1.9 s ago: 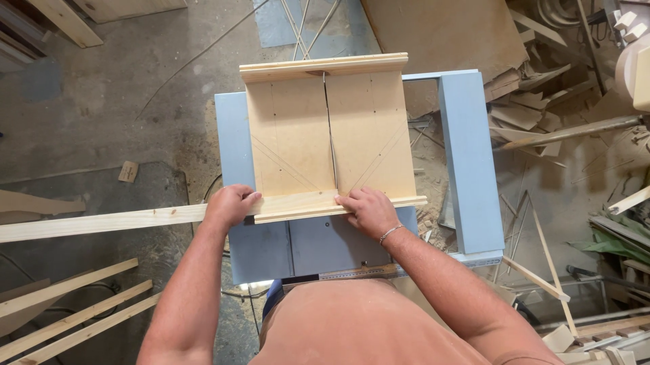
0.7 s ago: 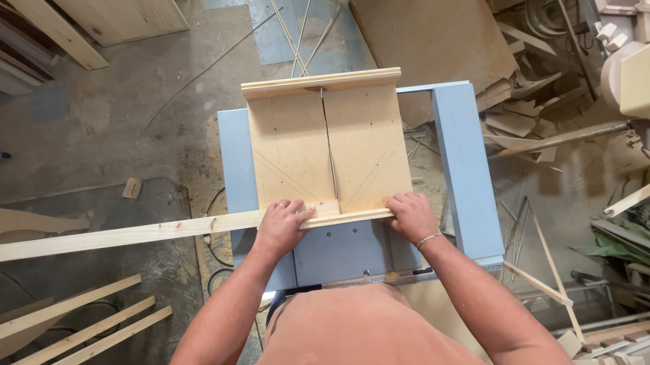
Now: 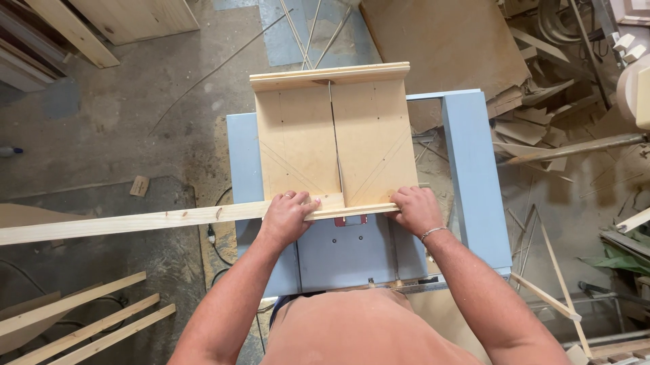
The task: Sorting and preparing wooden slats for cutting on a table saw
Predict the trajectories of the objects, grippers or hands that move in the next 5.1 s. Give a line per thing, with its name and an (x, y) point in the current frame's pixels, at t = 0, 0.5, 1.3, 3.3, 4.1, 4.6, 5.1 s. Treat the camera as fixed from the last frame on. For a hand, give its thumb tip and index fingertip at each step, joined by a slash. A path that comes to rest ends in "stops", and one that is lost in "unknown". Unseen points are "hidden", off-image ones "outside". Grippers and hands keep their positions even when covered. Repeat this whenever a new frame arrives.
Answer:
plywood crosscut sled: (336, 142) (336, 128) (337, 168) (332, 187) stops
long pine slat: (152, 220) (148, 206) (136, 277) outside outside outside outside
left hand: (310, 224)/(316, 206) (310, 210)/(315, 192) (315, 252)/(320, 236) outside outside outside outside
right hand: (386, 213)/(396, 206) (385, 198)/(395, 191) (393, 244)/(398, 234) outside (193, 312)/(196, 304) (103, 322)/(110, 305) outside

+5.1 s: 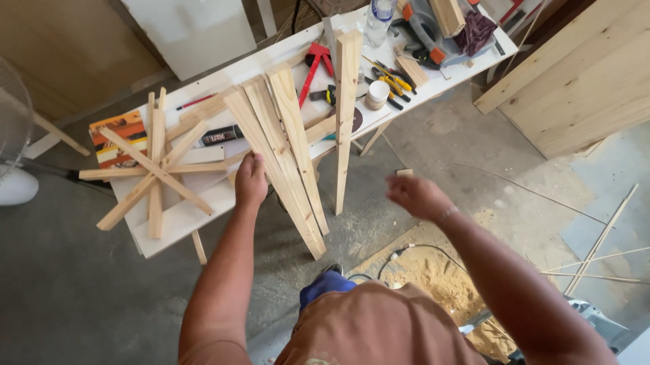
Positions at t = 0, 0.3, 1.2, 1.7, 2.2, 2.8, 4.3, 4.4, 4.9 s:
long pine slat: (278, 178) (275, 178) (284, 219) stops
long pine slat: (345, 122) (345, 122) (429, 287) outside (473, 296) (460, 258) (467, 280) (467, 279) (480, 266)
left hand: (257, 154)/(260, 151) (261, 165)/(261, 156) (424, 303)/(434, 263) outside outside outside outside outside outside
right hand: (386, 197)/(387, 186) (353, 77)/(361, 30) (567, 359)/(576, 354) outside outside outside outside outside outside

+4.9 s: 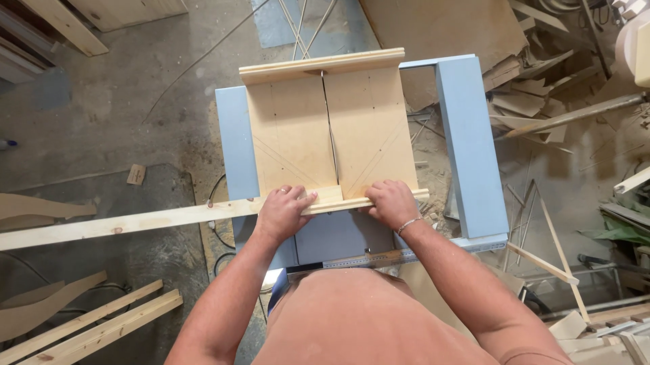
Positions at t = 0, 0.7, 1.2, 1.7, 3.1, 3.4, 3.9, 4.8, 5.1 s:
plywood crosscut sled: (330, 133) (328, 124) (329, 124) (330, 124) (326, 105) (325, 97) (324, 94) (333, 151) (333, 151)
long pine slat: (147, 220) (145, 213) (146, 212) (146, 212) (146, 188) (145, 181) (144, 180) (153, 241) (177, 236)
small wood offcut: hidden hidden hidden hidden hidden hidden (337, 152) (347, 208) (341, 207)
left hand: (312, 216)/(313, 198) (311, 206)/(311, 188) (312, 207)/(311, 188) (312, 206)/(311, 188) (309, 187)/(309, 170) (308, 179)/(308, 161) (307, 175)/(309, 158) (316, 235)/(317, 204) (319, 237)/(305, 208)
right hand: (370, 207)/(373, 201) (360, 201)/(362, 191) (349, 200)/(347, 193) (350, 200)/(347, 192) (377, 177)/(384, 170) (376, 169)/(382, 161) (376, 163)/(380, 158) (349, 207)/(354, 210) (344, 207)/(340, 204)

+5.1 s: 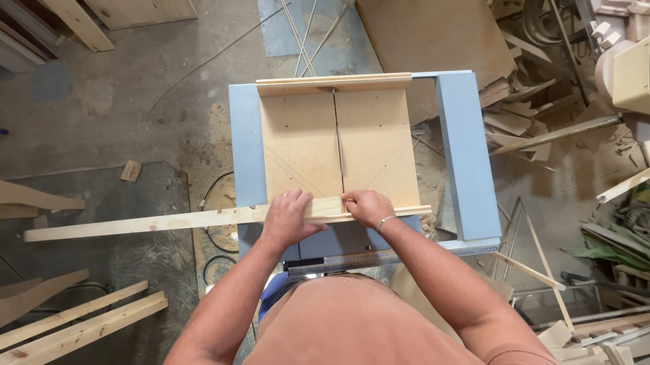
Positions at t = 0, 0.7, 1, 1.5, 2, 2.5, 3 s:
long pine slat: (185, 220) (210, 217) (191, 223) (123, 330) outside outside outside
small wood offcut: (345, 202) (344, 236) (343, 253) (341, 282) hidden hidden hidden
left hand: (322, 230)/(310, 201) (256, 202)/(245, 194) (213, 215)/(194, 213) (100, 320)/(90, 329) outside outside outside
right hand: (348, 202)/(343, 200) (348, 222)/(363, 234) (340, 228)/(358, 234) (347, 283)/(343, 276) (271, 319)/(279, 315) (274, 257)/(282, 249) (259, 298)/(259, 292)

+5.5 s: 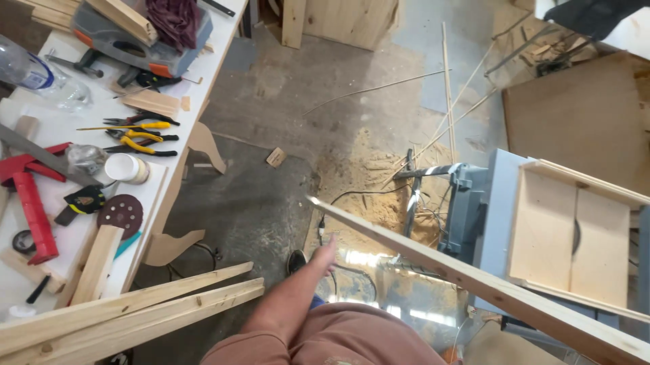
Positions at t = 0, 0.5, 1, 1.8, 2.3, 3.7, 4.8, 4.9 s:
long pine slat: (117, 338) (117, 338) (117, 338) (117, 338) (117, 338) (118, 301) (111, 303) (110, 300)
long pine slat: hidden (405, 241) (356, 264) outside (205, 293) (41, 330) (60, 320) (60, 320)
left hand: (333, 233)/(334, 252) (339, 201)/(374, 197) (386, 317)/(382, 317) (298, 360)/(295, 348) (212, 343)/(210, 331) outside outside outside

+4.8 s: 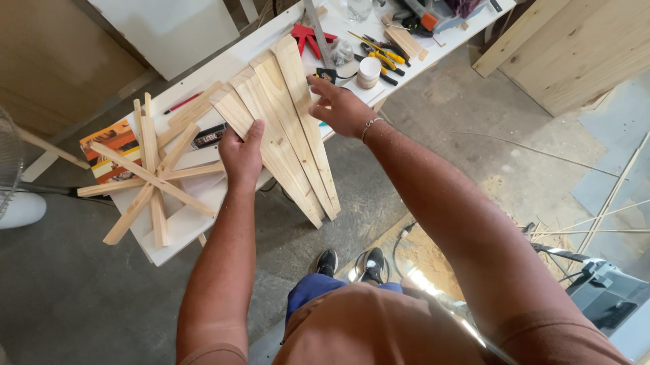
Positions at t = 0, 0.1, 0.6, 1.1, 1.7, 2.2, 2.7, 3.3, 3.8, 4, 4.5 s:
long pine slat: (270, 160) (270, 159) (268, 160) (269, 163) (261, 167) (245, 262) (381, 247) (452, 232) (442, 228) stops
left hand: (260, 122)/(252, 119) (261, 123)/(252, 119) (267, 137)/(250, 121) (267, 140)/(254, 128) (257, 147)/(254, 148) unknown
right hand: (314, 111)/(312, 78) (319, 118)/(316, 89) (349, 165)/(349, 150) (297, 83)/(286, 39) (316, 109)/(315, 60) (453, 245)/(447, 258) (544, 234)/(509, 216) (468, 194)/(456, 191) (454, 191)/(443, 193) (457, 195)/(445, 196) (447, 194)/(435, 196)

